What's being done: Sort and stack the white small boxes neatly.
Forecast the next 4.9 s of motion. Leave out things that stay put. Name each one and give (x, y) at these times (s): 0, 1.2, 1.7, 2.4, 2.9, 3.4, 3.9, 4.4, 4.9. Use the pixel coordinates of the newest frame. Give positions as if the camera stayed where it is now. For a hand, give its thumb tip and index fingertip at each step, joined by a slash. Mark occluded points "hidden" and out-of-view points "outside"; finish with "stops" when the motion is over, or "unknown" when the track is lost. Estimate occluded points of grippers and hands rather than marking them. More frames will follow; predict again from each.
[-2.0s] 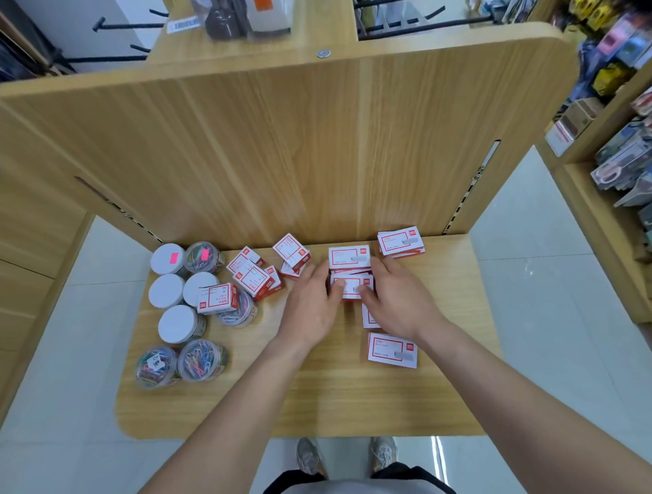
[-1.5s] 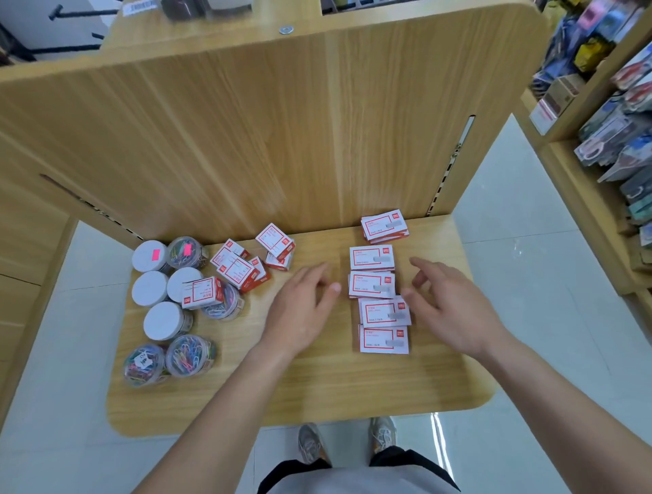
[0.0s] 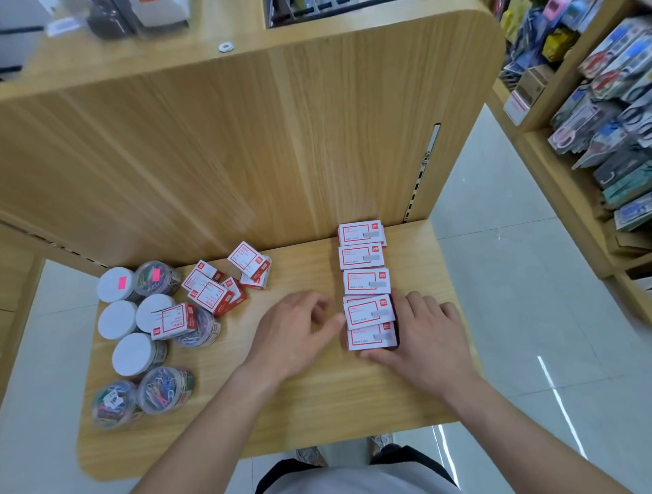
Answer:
left hand: (342, 316)/(330, 306) (362, 332)/(344, 324) (362, 322)/(346, 323) (348, 268)/(334, 275) (350, 246)/(338, 253) (346, 245)/(335, 251) (344, 252)/(335, 260) (347, 264)/(339, 270) (348, 292)/(338, 298)
right hand: (359, 348)/(394, 302) (395, 327)/(409, 317) (392, 320)/(406, 315) (380, 264)/(398, 266) (371, 243)/(387, 243) (370, 246)/(386, 242) (376, 250)/(389, 246) (378, 269)/(388, 264) (389, 295)/(404, 293)

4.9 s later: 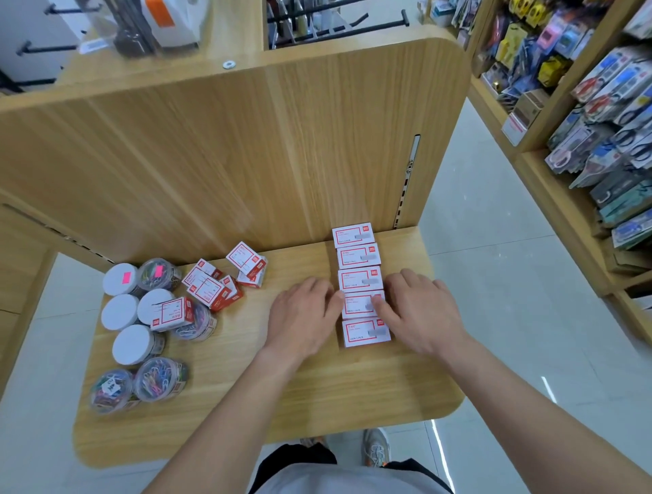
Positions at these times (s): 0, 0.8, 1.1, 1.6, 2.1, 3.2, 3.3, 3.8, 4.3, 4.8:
small white-and-red box: (244, 259) (244, 259) (244, 259) (244, 259) (242, 256) (304, 277) (307, 276) (286, 313) (284, 288) (281, 249)
small white-and-red box: (207, 289) (207, 289) (207, 289) (207, 289) (216, 290) (278, 314) (274, 321) (280, 326) (280, 299) (281, 261)
small white-and-red box: (230, 288) (230, 288) (230, 288) (230, 288) (230, 288) (230, 288) (230, 288) (230, 288) (229, 292) (243, 311)
left hand: (337, 291)/(329, 298) (340, 311)/(333, 321) (349, 334)/(335, 333) (337, 354)/(323, 337) (209, 312)/(195, 295) (272, 330)/(262, 306) (277, 342)/(257, 332) (284, 336)/(266, 320) (229, 303)/(218, 286) (238, 302)/(233, 292)
right hand: (376, 294)/(391, 294) (375, 322)/(390, 320) (378, 343)/(394, 325) (376, 341)/(396, 326) (239, 276)/(256, 263) (316, 290)/(317, 276) (317, 291)/(320, 277) (297, 332)/(299, 318) (287, 305)/(291, 288) (284, 267)/(291, 249)

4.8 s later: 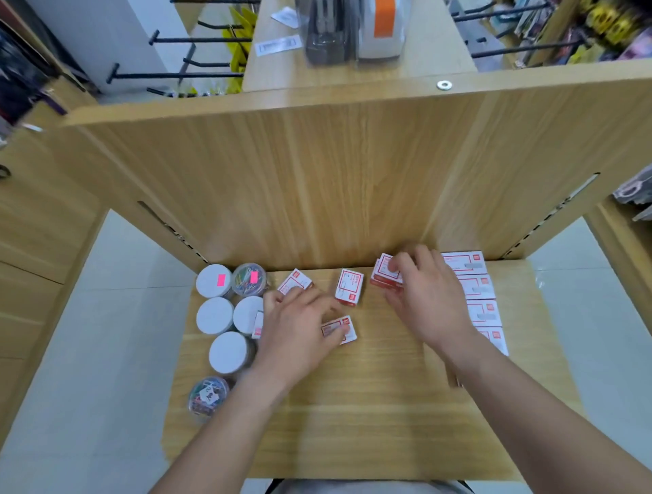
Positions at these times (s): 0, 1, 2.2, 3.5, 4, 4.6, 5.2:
small white-and-red box: (388, 270) (393, 269) (393, 269) (393, 269) (393, 269) (374, 265) (374, 263)
small white-and-red box: (348, 286) (337, 326) (384, 310) (384, 310) (374, 307) (374, 289) (372, 287)
small white-and-red box: (294, 282) (294, 282) (299, 283) (357, 370) (370, 339) (373, 318) (373, 315)
small white-and-red box: (339, 330) (335, 342) (377, 322) (377, 322) (367, 318) hidden hidden
small white-and-red box: (259, 325) (272, 323) (349, 363) (360, 385) (372, 353) (376, 332) (375, 331)
left hand: (347, 324)/(338, 311) (267, 344)/(267, 322) (304, 291)/(292, 284) (352, 392)/(347, 364) (358, 359)/(363, 337) (365, 336)/(351, 312) (295, 351)/(281, 341)
right hand: (389, 290)/(401, 272) (347, 357)/(339, 330) (355, 388)/(355, 364) (407, 350)/(406, 326) (399, 327)/(381, 295) (384, 285)/(381, 255) (354, 320)/(352, 301)

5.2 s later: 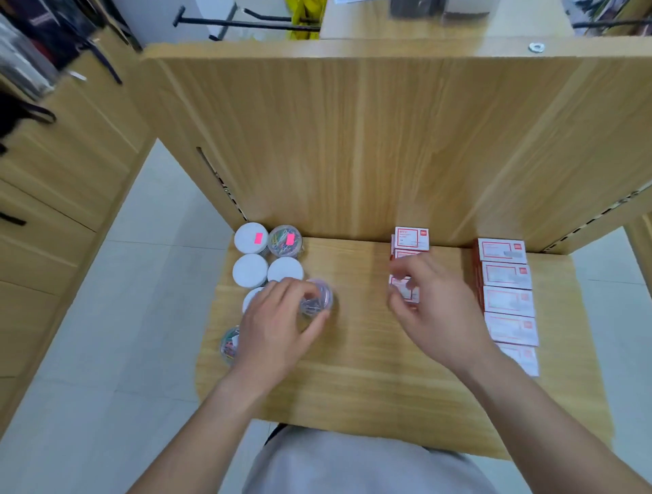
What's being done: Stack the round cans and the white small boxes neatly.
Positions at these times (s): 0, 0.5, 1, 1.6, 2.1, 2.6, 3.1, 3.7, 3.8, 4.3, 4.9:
clear paper clip can with pink sticker: (316, 297) (321, 300) (273, 233) stops
clear paper clip can with white label: (231, 345) (243, 356) (207, 329) (254, 351) (332, 271) (283, 236) (283, 236) (283, 236) (283, 236) (283, 236) (297, 262)
clear can of colored paper clips: (282, 346) (282, 346) (282, 346) (271, 367) (338, 281) (301, 255) (301, 255) (301, 255) (301, 255) (301, 255) (305, 281)
round can with white lid: (250, 271) (250, 271) (250, 271) (250, 271) (250, 271) (249, 272) (225, 281) (221, 300) (220, 302) (230, 266) (237, 264)
round can with white lid: (285, 271) (285, 271) (285, 271) (285, 271) (285, 271) (285, 271) (294, 282) (226, 226) (234, 227) (240, 229) (240, 229)
round can with white lid: (252, 299) (252, 299) (252, 299) (252, 299) (252, 299) (252, 299) (252, 299) (226, 318) (224, 319) (236, 283) (242, 282)
left hand: (326, 312)/(314, 300) (256, 376)/(242, 345) (218, 353)/(209, 313) (219, 333)/(213, 317) (244, 330)/(235, 315) (234, 294)/(243, 268) (231, 302)/(224, 278) (229, 325)/(216, 296) (229, 328)/(215, 298) (243, 290)/(227, 261) (240, 291)/(224, 263)
right hand: (389, 288)/(389, 270) (315, 323)/(322, 296) (263, 252)/(271, 227) (248, 389)/(262, 341) (322, 290)/(348, 260) (299, 300)/(294, 271) (286, 304)/(297, 280) (216, 250)/(234, 226) (225, 248)/(242, 226) (315, 265)/(332, 231) (294, 286)/(318, 252)

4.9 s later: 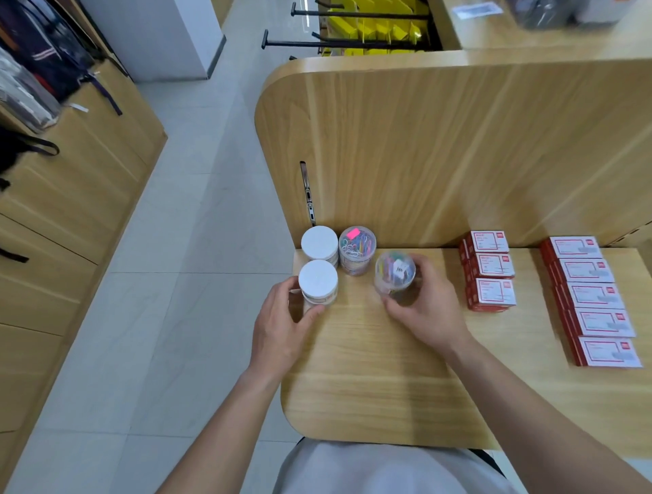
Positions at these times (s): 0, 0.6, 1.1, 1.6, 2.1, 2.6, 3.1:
small white-and-red box: (489, 241) (489, 241) (489, 241) (493, 241) (441, 241) (421, 241) (421, 242)
small white-and-red box: (494, 265) (494, 265) (494, 265) (494, 264) (442, 264) (425, 265) (421, 264)
small white-and-red box: (495, 291) (495, 291) (495, 291) (492, 291) (439, 290) (422, 291) (422, 291)
small white-and-red box: (489, 307) (489, 307) (489, 307) (486, 306) (453, 305) (420, 304) (421, 306)
clear paper clip can with pink sticker: (357, 244) (359, 243) (386, 242) stops
clear paper clip can with white label: (395, 271) (360, 278) (389, 278) stops
clear can of colored paper clips: (393, 291) (360, 297) (385, 298) stops
round can with white lid: (318, 279) (320, 279) (347, 278) stops
round can with white lid: (319, 243) (321, 242) (347, 241) stops
round can with white lid: (320, 298) (324, 298) (348, 298) stops
left hand: (323, 307)/(303, 279) (331, 309)/(305, 251) (355, 306)/(327, 252) (371, 330)/(353, 322) (366, 333)/(348, 323) (343, 309)/(320, 292) (345, 305)/(327, 295)
right hand: (381, 297)/(401, 261) (358, 313)/(370, 248) (382, 316)/(404, 250) (478, 316)/(515, 236) (425, 310)/(457, 231) (407, 308)/(446, 240) (408, 311)/(445, 251)

